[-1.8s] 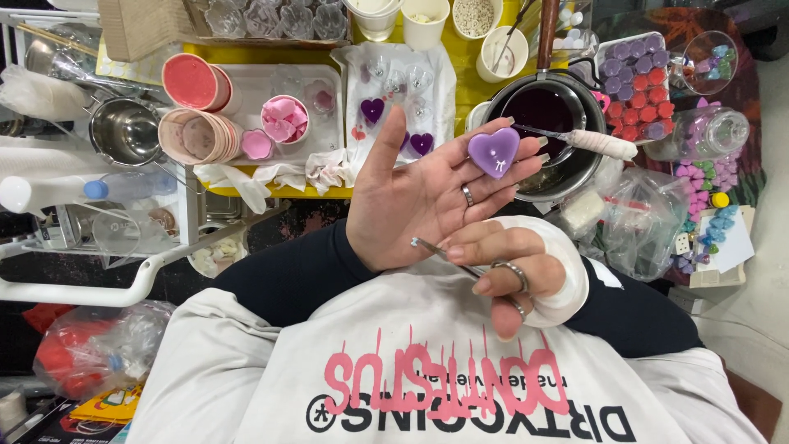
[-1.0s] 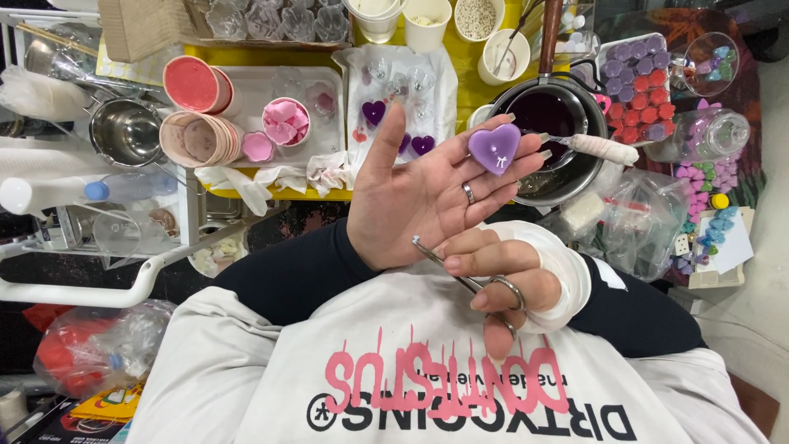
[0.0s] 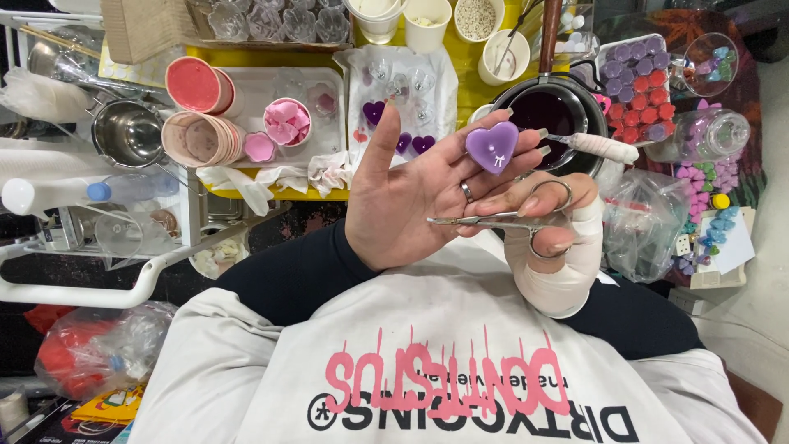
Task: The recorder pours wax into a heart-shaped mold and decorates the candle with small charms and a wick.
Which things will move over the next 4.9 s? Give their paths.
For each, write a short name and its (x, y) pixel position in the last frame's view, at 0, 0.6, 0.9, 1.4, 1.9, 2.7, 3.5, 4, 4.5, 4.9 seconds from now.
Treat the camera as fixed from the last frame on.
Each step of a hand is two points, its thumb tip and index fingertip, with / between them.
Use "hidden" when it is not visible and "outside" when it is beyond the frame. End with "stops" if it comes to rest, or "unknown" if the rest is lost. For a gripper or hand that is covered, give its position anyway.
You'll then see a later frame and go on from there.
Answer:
light purple heart candle: (492, 147) (490, 148) (493, 158) (488, 153) (493, 159) (497, 163) (502, 171) stops
small steel scissors: (499, 222) (518, 244) (500, 245) (509, 252) (494, 248) (502, 245) (492, 248) (494, 247) (500, 253) (493, 252)
left hand: (380, 103)/(510, 114) (380, 104)/(506, 113) (383, 108)/(512, 122) (378, 106)/(504, 118) (382, 109)/(510, 123) (388, 110)/(514, 127) (390, 113)/(518, 136) (396, 115)/(521, 138) (397, 115)/(516, 143) (403, 117)/(520, 143)
right hand: (563, 242)/(529, 221) (568, 284)/(554, 230) (534, 314)/(515, 259) (548, 322)/(532, 265) (531, 303)/(508, 260) (536, 289)/(514, 258) (534, 318)/(511, 264) (529, 307)/(514, 262) (547, 319)/(518, 268) (524, 324)/(510, 267)

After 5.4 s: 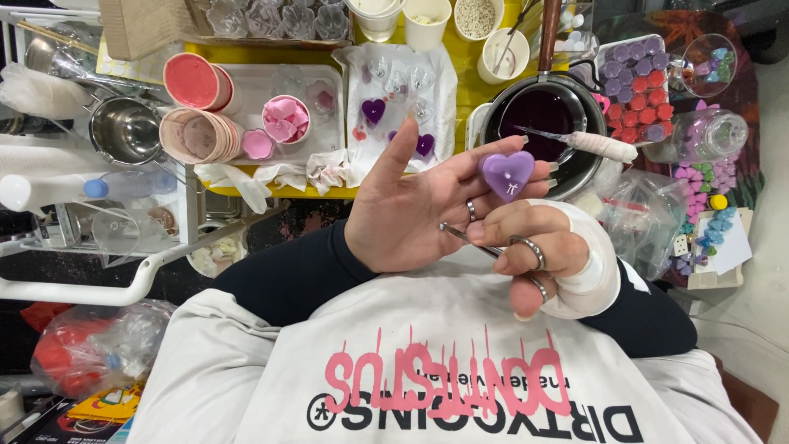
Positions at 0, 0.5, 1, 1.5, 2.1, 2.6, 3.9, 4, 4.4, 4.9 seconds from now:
light purple heart candle: (508, 174) (507, 178) (483, 205) stops
small steel scissors: (493, 252) (546, 246) (598, 209) (556, 226) (527, 243) (523, 241) (525, 242) (524, 241) (530, 245) (547, 245)
tiny silver bow charm: (443, 226) (472, 223) (508, 193) (491, 205) (482, 203) (481, 202) (478, 197) (479, 198) (478, 198) (472, 198)
left hand: (401, 113)/(522, 142) (415, 117)/(516, 149) (445, 164)/(510, 175) (460, 184)/(508, 187) (458, 182)/(505, 182) stops
right hand: (520, 317)/(510, 261) (608, 302)/(567, 257) (688, 269)/(625, 213) (605, 278)/(565, 227) (549, 326)/(535, 252) (540, 330)/(535, 251) (546, 337)/(533, 250) (539, 332)/(531, 249) (545, 335)/(542, 252) (588, 328)/(564, 256)

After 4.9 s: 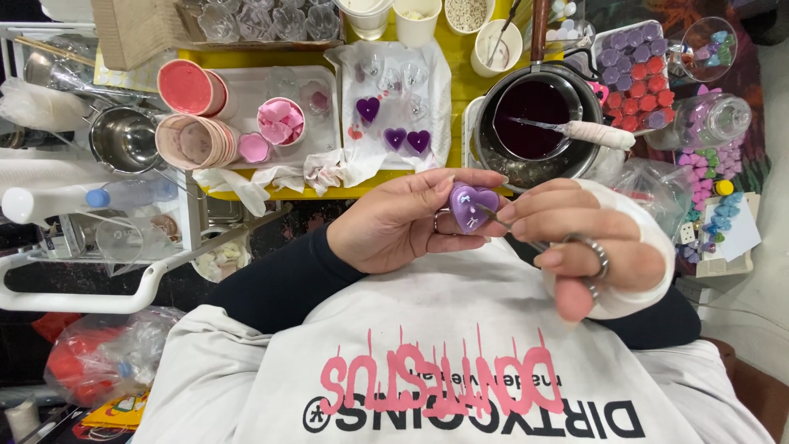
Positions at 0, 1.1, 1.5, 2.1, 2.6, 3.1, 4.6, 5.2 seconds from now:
light purple heart candle: (472, 207) (473, 210) (473, 211) (467, 208) (453, 202) (452, 202) (450, 215) (454, 201)
small steel scissors: (536, 243) (535, 234) (535, 234) (647, 239) (596, 241) (597, 240) (496, 255) (572, 212)
tiny silver bow charm: (464, 197) (467, 200) (467, 200) (459, 197) hidden hidden (446, 203) (446, 193)
left hand: (446, 177)/(496, 178) (448, 180)/(498, 181) (451, 180)/(500, 181) (443, 173)/(491, 181) (442, 186)/(474, 178) (438, 182)/(473, 175) (408, 156)/(480, 186) (443, 244)/(474, 170)
right hand: (580, 326)/(554, 254) (562, 293)/(545, 245) (563, 290)/(548, 239) (679, 301)/(678, 243) (621, 293)/(623, 249) (622, 294)/(621, 248) (482, 270)/(516, 258) (547, 216)/(556, 207)

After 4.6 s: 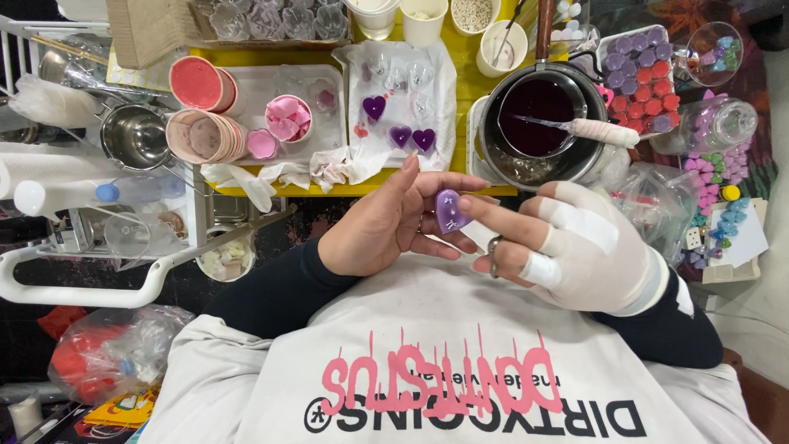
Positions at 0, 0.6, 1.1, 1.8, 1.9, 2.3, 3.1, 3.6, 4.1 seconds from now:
light purple heart candle: (451, 211) (459, 199) (447, 211) (447, 217) (444, 210) (397, 173) (383, 148) (385, 150) (396, 144)
small steel scissors: (497, 250) (577, 209) (617, 175) (566, 183) (566, 174) (594, 196) (617, 216) (619, 215) (511, 210)
left hand: (409, 152)/(482, 183) (444, 240)/(475, 167) (451, 240)/(464, 190) (444, 232)/(444, 195) (445, 221)/(441, 186) (399, 184)/(387, 155) (383, 161)/(374, 137) (392, 167)/(373, 139) (385, 204)/(381, 191)
right hand: (483, 266)/(517, 254) (548, 212)/(557, 203) (661, 197)/(624, 169) (624, 185)/(589, 182) (622, 178)/(591, 179) (647, 199)/(612, 201) (661, 222)/(628, 224) (664, 218)/(633, 218) (506, 216)/(506, 203)

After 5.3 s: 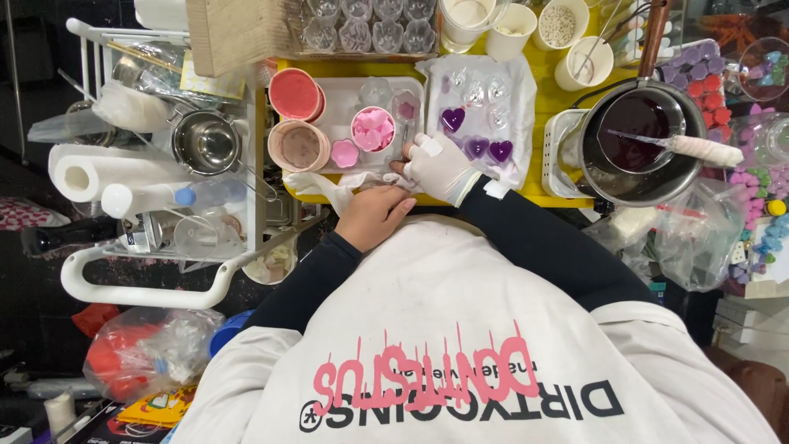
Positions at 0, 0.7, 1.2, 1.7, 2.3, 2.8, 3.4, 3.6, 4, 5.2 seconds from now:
small steel scissors: (406, 148) (433, 142) (474, 151) stops
paper cup of pale charms: (512, 28) (512, 28) (512, 28) (512, 28) (512, 28) (526, 9) (555, 34) (565, 117) (565, 186) (528, 189)
left hand: (412, 203)/(405, 201) (412, 185)/(398, 195) (450, 183)/(450, 149) (454, 210)/(455, 182) (474, 168)/(480, 154) (529, 32)/(533, 25) (523, 75)/(534, 61) (504, 154)/(519, 144) (492, 217)/(508, 213) (467, 158)/(504, 139)
right hand: (406, 176)/(399, 169) (410, 171)/(400, 158) (480, 181)/(490, 152) (481, 191)/(486, 184) (482, 198)/(485, 195) (539, 240)/(524, 232) (572, 234)/(560, 237) (573, 220)/(569, 212) (521, 231)/(553, 172) (507, 208)/(510, 184)

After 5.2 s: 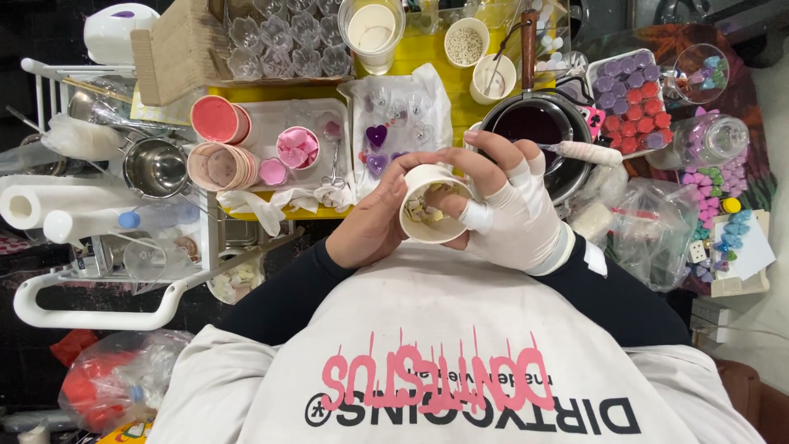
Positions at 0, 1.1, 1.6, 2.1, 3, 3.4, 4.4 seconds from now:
paper cup of pale charms: (434, 206) (453, 81) (450, 55) (442, 52) stops
paper cup of small pearl beads: (466, 43) (466, 43) (466, 43) (487, 52) (464, 188) (456, 203) (475, 207)
left hand: (397, 177)/(436, 158) (446, 109)/(450, 44) (424, 66)/(442, 24) (473, 77)/(473, 78) (425, 214)/(442, 210) (385, 191)/(383, 135) (440, 174)/(466, 152)
right hand: (442, 224)/(437, 201) (522, 238)/(578, 185) (576, 251)/(622, 206) (581, 256)/(616, 214) (478, 234)/(483, 187) (458, 234)/(466, 197) (465, 226)/(478, 214)

